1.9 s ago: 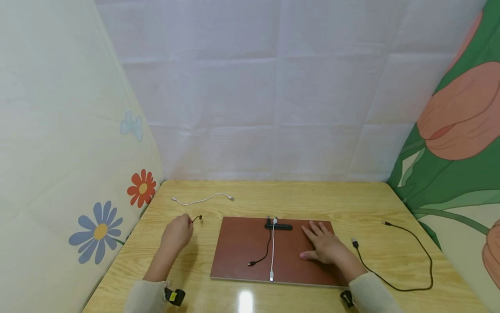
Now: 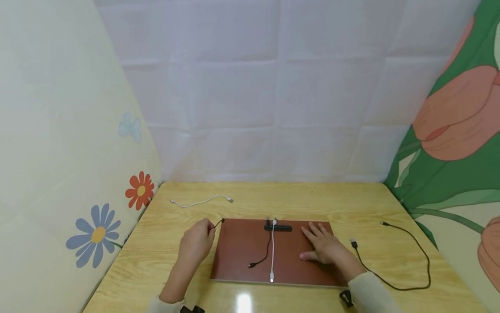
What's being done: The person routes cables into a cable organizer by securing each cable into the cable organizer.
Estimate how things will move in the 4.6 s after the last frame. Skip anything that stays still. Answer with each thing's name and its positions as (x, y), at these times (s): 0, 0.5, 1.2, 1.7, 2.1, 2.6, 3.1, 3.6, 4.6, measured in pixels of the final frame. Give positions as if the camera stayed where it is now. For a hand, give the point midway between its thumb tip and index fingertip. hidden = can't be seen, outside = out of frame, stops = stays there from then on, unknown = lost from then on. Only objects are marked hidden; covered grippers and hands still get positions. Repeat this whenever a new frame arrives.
short black cable: (212, 228) (218, 227) (229, 227) (240, 225) (248, 224) (257, 222) (258, 219) (265, 226) (277, 242)
left hand: (214, 233) (219, 233) (231, 232) (241, 229) (250, 228) (258, 228) (259, 225) (262, 234) (276, 259)

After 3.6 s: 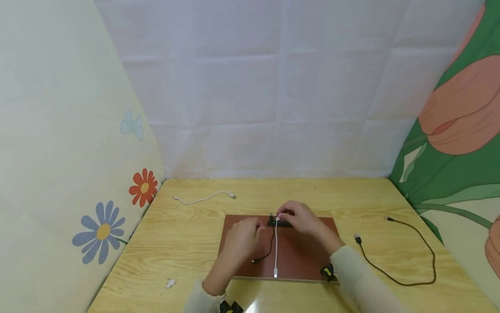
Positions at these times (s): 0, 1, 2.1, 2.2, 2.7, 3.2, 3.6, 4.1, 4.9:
short black cable: (268, 223) (281, 238) stops
left hand: (265, 231) (279, 255) (285, 262) (287, 262) (291, 266) (292, 268) stops
right hand: (281, 217) (285, 219) (283, 221) (284, 221) (285, 221) (284, 220) (285, 220) (285, 218) (304, 234)

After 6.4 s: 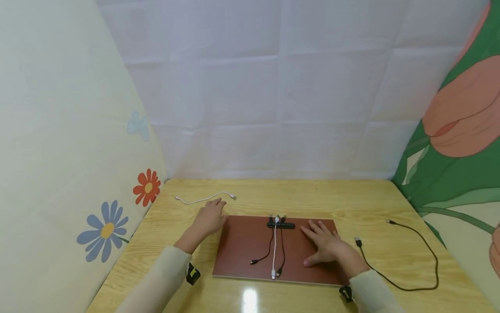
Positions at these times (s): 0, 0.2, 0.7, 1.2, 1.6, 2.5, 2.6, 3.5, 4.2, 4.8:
white cable: (205, 199) (205, 199) (205, 199) (207, 198) (206, 198) (207, 204) (207, 205) (210, 204) (212, 195) (215, 193)

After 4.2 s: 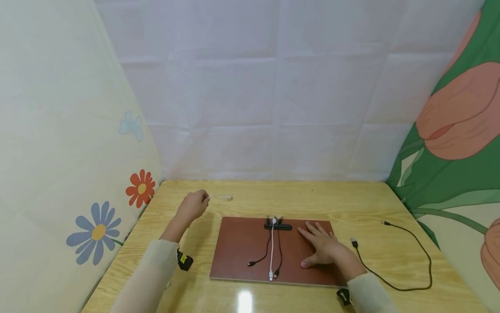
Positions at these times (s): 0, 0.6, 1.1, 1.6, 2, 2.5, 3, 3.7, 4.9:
white cable: (209, 197) (213, 195) (227, 199) (241, 205) (249, 209) (250, 208) (257, 212) (269, 238) (283, 249)
left hand: (209, 201) (217, 197) (231, 202) (246, 208) (253, 212) (253, 213) (249, 221) (262, 259) (281, 284)

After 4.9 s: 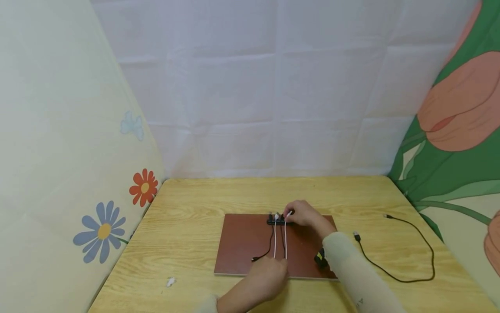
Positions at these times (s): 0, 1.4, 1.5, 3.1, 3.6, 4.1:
left hand: (284, 278) (291, 293) (292, 294) unknown

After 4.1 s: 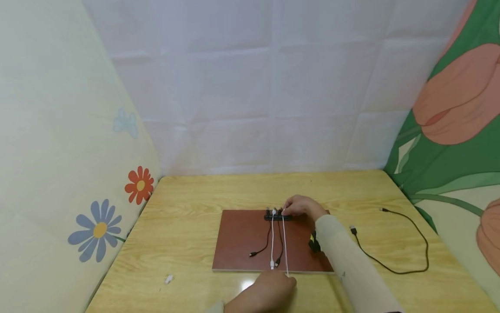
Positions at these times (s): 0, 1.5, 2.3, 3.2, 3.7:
white cable: (285, 247) (290, 255) stops
left hand: (288, 297) (284, 309) (255, 236) (255, 228) (255, 227)
right hand: (286, 215) (286, 214) (285, 211) (285, 209) (297, 201)

